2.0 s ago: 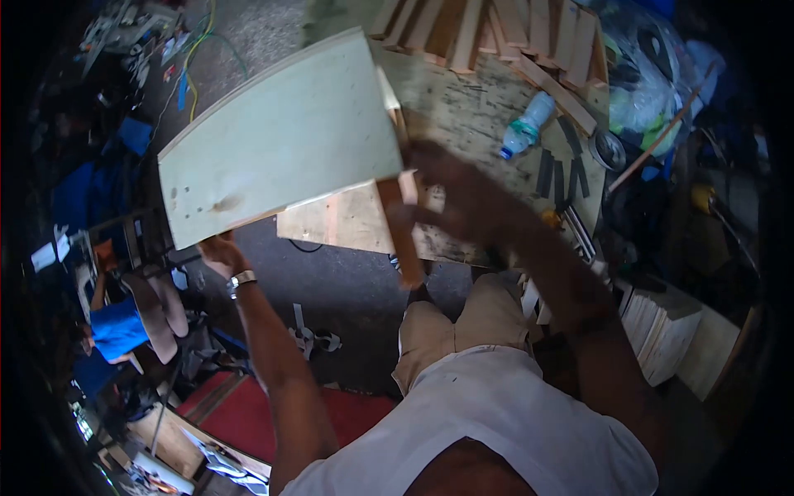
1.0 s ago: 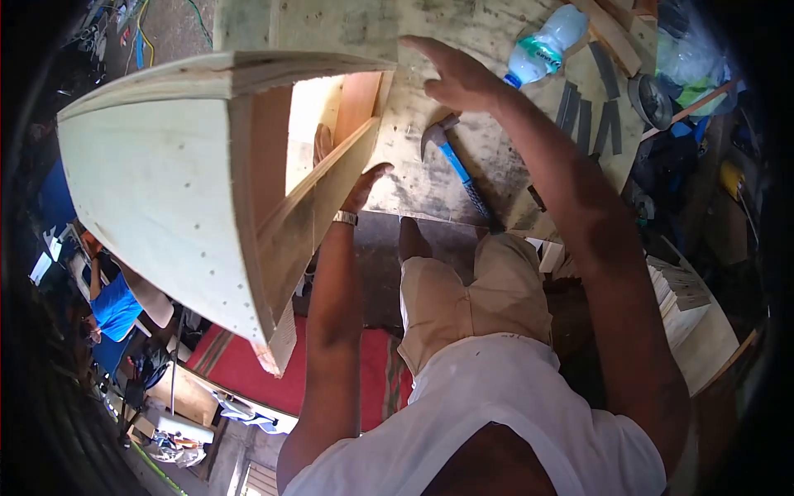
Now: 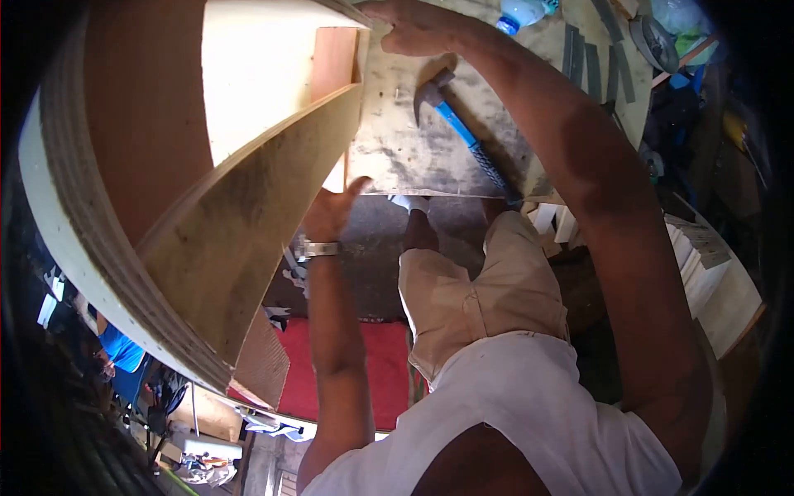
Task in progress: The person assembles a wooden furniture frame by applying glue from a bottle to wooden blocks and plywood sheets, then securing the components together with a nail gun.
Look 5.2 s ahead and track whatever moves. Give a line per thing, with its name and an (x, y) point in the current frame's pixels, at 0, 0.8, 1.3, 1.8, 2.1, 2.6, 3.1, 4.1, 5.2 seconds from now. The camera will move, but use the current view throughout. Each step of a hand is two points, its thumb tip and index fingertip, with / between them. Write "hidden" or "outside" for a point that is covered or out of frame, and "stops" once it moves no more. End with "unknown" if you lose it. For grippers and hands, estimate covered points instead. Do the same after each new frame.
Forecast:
plywood furniture frame: (211, 174) (207, 152) (218, 165) (214, 195) (233, 205) (233, 210) (238, 220) (210, 210) (210, 210)
yellow pneumatic nail gun: (624, 166) (624, 166) (598, 153) (566, 303) (483, 272) (449, 240) (444, 235) (567, 349) (616, 214)
left hand: (368, 178)/(315, 145) (364, 129)/(350, 109) (387, 143)/(361, 121) (367, 172)/(351, 152) (369, 194)/(348, 158) (366, 201)/(354, 158) (372, 203)/(359, 163) (422, 359)/(421, 344) (365, 332)/(344, 322)
right hand: (384, 42)/(349, 18) (468, 94)/(474, 46) (582, 178)/(601, 156) (535, 293)/(538, 280) (458, 267)/(445, 264) (438, 222)/(420, 228) (437, 216)/(417, 223) (558, 315)/(553, 308) (584, 202)/(593, 216)

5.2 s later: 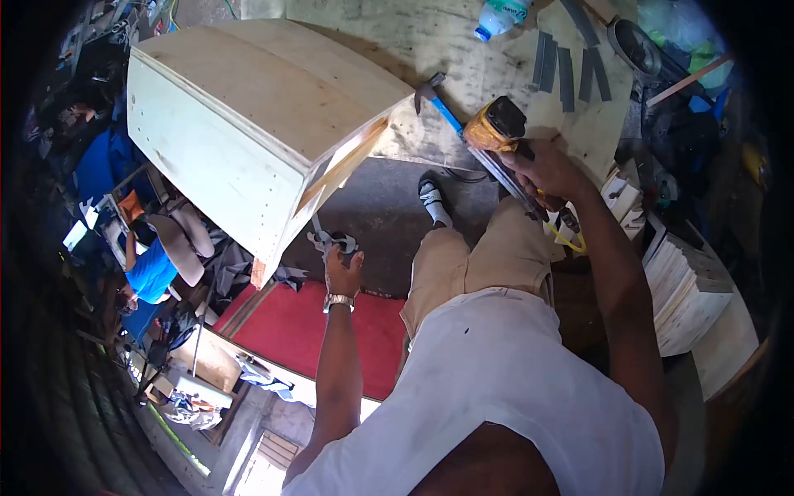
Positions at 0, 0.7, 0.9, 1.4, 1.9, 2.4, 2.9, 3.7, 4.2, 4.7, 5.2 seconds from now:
plywood furniture frame: (267, 136) (267, 136) (267, 136) (270, 133) (279, 125) (273, 119) (267, 122) (271, 103) (234, 235) (247, 167) (191, 97)
yellow pneumatic nail gun: (502, 146) (460, 269) (454, 265) (407, 218) (394, 198) (393, 196) (397, 199) (407, 209) (445, 281) (526, 306) (518, 321)
left hand: (353, 255)/(339, 244) (268, 285)/(246, 232) (289, 299)/(277, 282) (352, 192)/(332, 168) (349, 188)/(335, 176) (348, 187)/(336, 174) (346, 193)/(332, 181) (344, 193)/(329, 177) (378, 309)/(368, 275) (321, 115)/(319, 105) (132, 159)/(136, 143)
right hand: (505, 153)/(524, 171) (462, 282)/(451, 271) (458, 270)/(445, 272) (423, 226)/(405, 226) (412, 203)/(393, 207) (410, 200)/(389, 201) (413, 202)/(394, 202) (414, 216)/(402, 222) (434, 283)/(424, 285) (517, 316)/(507, 311) (507, 334)/(498, 325)

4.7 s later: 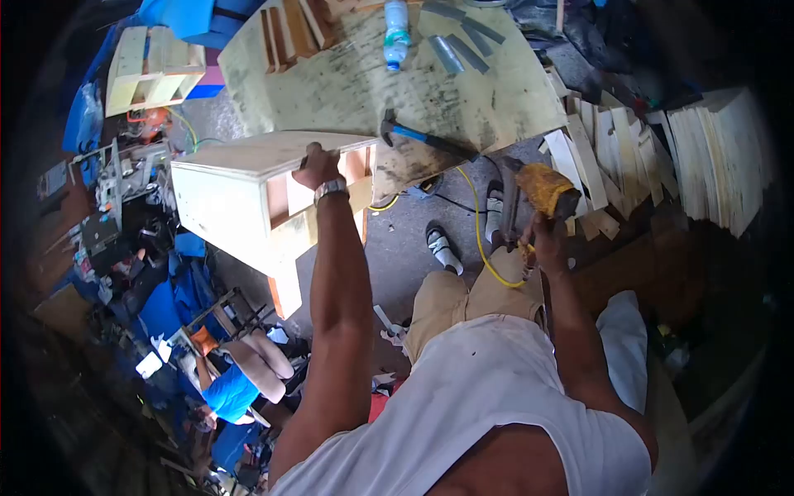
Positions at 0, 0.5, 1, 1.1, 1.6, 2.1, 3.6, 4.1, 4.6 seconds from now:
plywood furniture frame: (273, 198) (229, 148) (242, 146) (242, 149) (247, 158) (251, 167) (260, 161) (254, 151) (268, 127)
yellow pneumatic nail gun: (540, 201) (512, 185) (469, 208) (461, 201) (235, 132) (247, 149) (269, 122) (459, 136) (460, 122)
left hand: (307, 140)/(306, 140) (192, 186)/(195, 177) (234, 190)/(237, 187) (239, 194)/(243, 191) (256, 206)/(258, 203) (260, 212)/(263, 207) (260, 212)/(264, 204) (242, 195)/(248, 183) (233, 186)/(245, 177)
right hand: (536, 212)/(532, 223) (510, 202)/(508, 214) (464, 230)/(475, 232) (456, 223)/(465, 226) (219, 135)/(263, 130) (231, 159)/(280, 144) (256, 134)/(304, 114) (484, 163)/(472, 130) (487, 137)/(462, 117)

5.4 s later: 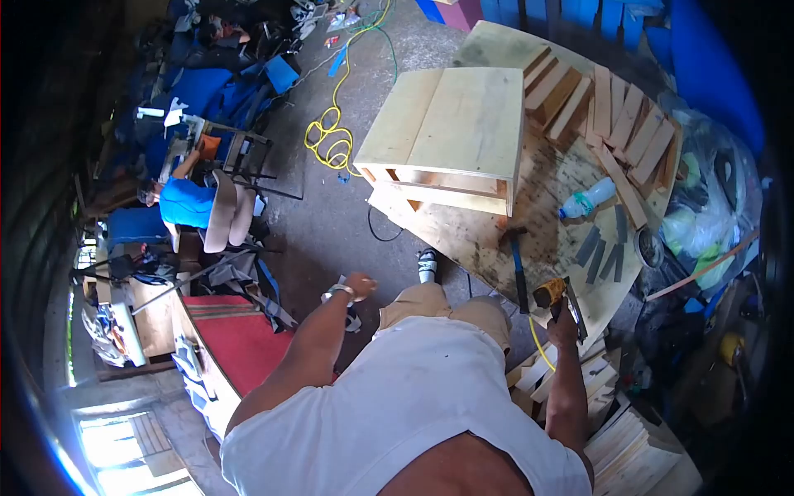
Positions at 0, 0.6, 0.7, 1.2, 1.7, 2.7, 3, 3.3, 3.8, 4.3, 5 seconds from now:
plywood furniture frame: (444, 136) (444, 136) (445, 135) (434, 129) (424, 133) (416, 131) (421, 132) (427, 136) (406, 137) (466, 137) (413, 168)
yellow pneumatic nail gun: (556, 300) (451, 263) (408, 229) (348, 150) (350, 148) (345, 147) (339, 147) (375, 200) (499, 329) (560, 298) (564, 300)
left hand: (376, 287)/(372, 283) (345, 139)/(357, 143) (359, 137)/(368, 140) (368, 141)/(376, 141) (366, 142)/(376, 140) (367, 142)/(376, 140) (365, 141)/(375, 140) (370, 141)/(379, 139) (413, 193)/(427, 195) (465, 150)/(475, 155) (348, 136)/(363, 134)
right hand: (555, 322)/(566, 297) (442, 266)/(447, 281) (395, 227)/(405, 248) (324, 139)/(345, 164) (325, 137)/(351, 161) (320, 135)/(345, 162) (313, 140)/(340, 163) (348, 197)/(374, 218) (479, 350)/(495, 349) (550, 321)/(557, 308) (548, 260)/(562, 254)

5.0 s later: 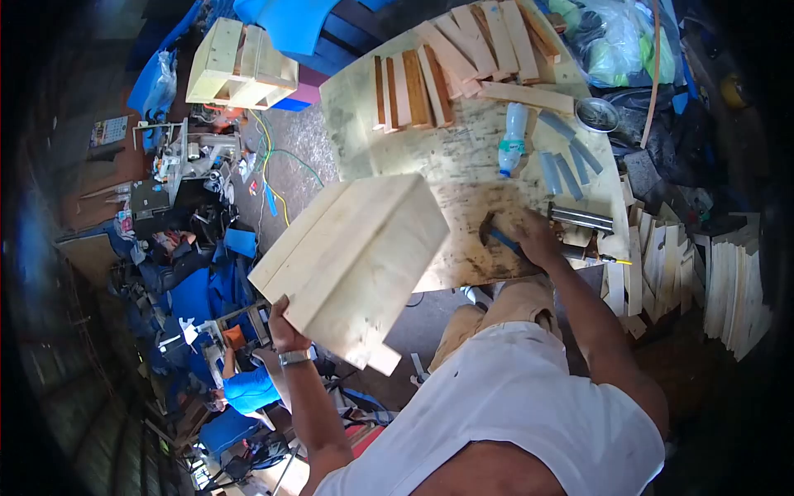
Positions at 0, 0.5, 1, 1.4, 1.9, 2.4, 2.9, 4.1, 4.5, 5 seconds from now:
plywood furniture frame: (354, 267) (339, 281) (331, 258) (334, 249) (325, 243) (344, 222) (355, 214) (344, 243) stops
plastic glue bottle with blue cap: (512, 138) (512, 138) (512, 138) (512, 138) (512, 138) (512, 138) (512, 138) (512, 136) (525, 174) (549, 316)
rectangular wooden block: (434, 87) (434, 87) (434, 87) (434, 87) (434, 87) (434, 87) (433, 85) (427, 349) (439, 346) (417, 359)
left hand: (285, 297)/(295, 282) (307, 311)/(313, 312) (351, 261)/(355, 253) (289, 258)/(305, 257) (300, 248)/(307, 232) (313, 243)/(324, 229) (314, 242)/(322, 229) (430, 344)/(436, 348) (439, 346)/(452, 352) (410, 353)/(424, 352)
right hand: (514, 232)/(523, 213) (446, 269)/(449, 265) (427, 245)/(424, 243) (435, 265)/(440, 251) (425, 204)/(422, 193) (503, 187)/(508, 190) (436, 118)/(448, 118) (500, 150)/(526, 148) (494, 141)/(512, 138) (529, 347)/(563, 287)

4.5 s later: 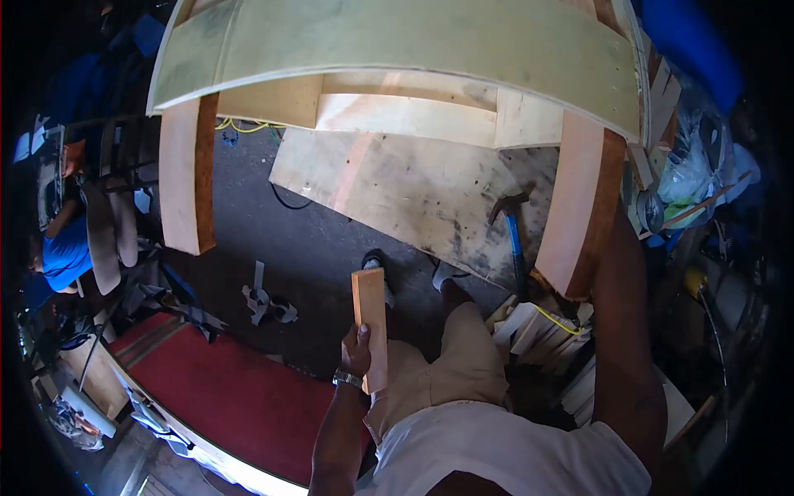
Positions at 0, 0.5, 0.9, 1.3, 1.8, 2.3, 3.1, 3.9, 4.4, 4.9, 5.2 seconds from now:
plastic glue bottle with blue cap: (639, 225) (670, 426) hidden outside hidden hidden outside outside outside outside outside
rectangular wooden block: (370, 330) (331, 346) (292, 364) (274, 377) (296, 385) (315, 376) (360, 433) (374, 455) (365, 453) (371, 430) (349, 433)
left hand: (362, 324)/(368, 332) (326, 330)/(338, 326) (285, 346)/(299, 342) (262, 358)/(280, 351) (291, 385)/(296, 358) (319, 389)/(310, 353) (335, 466)/(346, 413) (376, 469)/(358, 453) (367, 466)/(350, 449) (367, 443)/(353, 423) (305, 434)/(363, 414)
right hand: (582, 138)/(589, 150) (674, 461)/(703, 414) (642, 492)/(654, 483) outside unknown

